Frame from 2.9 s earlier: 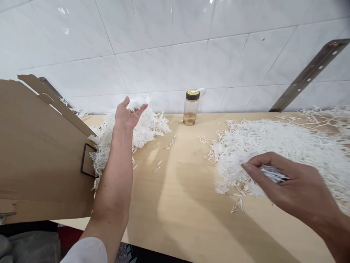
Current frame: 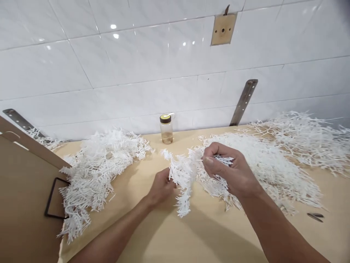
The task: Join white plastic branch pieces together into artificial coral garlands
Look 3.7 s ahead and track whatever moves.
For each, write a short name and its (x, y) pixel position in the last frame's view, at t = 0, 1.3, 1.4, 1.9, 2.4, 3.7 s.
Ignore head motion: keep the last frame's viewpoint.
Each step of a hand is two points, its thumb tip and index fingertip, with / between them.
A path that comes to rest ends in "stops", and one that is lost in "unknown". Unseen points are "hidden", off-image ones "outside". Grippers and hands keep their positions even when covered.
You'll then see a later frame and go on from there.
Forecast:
white plastic coral garland: (183, 178) (176, 186) (177, 186) (180, 187) (179, 188) (169, 193)
left hand: (175, 184)/(177, 182) (168, 169)/(173, 167) (171, 171)/(174, 169) (177, 169)/(176, 171) (175, 169)/(172, 173) (168, 163)/(163, 165)
right hand: (202, 160)/(205, 166) (182, 170)/(182, 172) (185, 165)/(186, 166) (180, 168)/(182, 173) (179, 168)/(179, 167) (171, 190)/(176, 196)

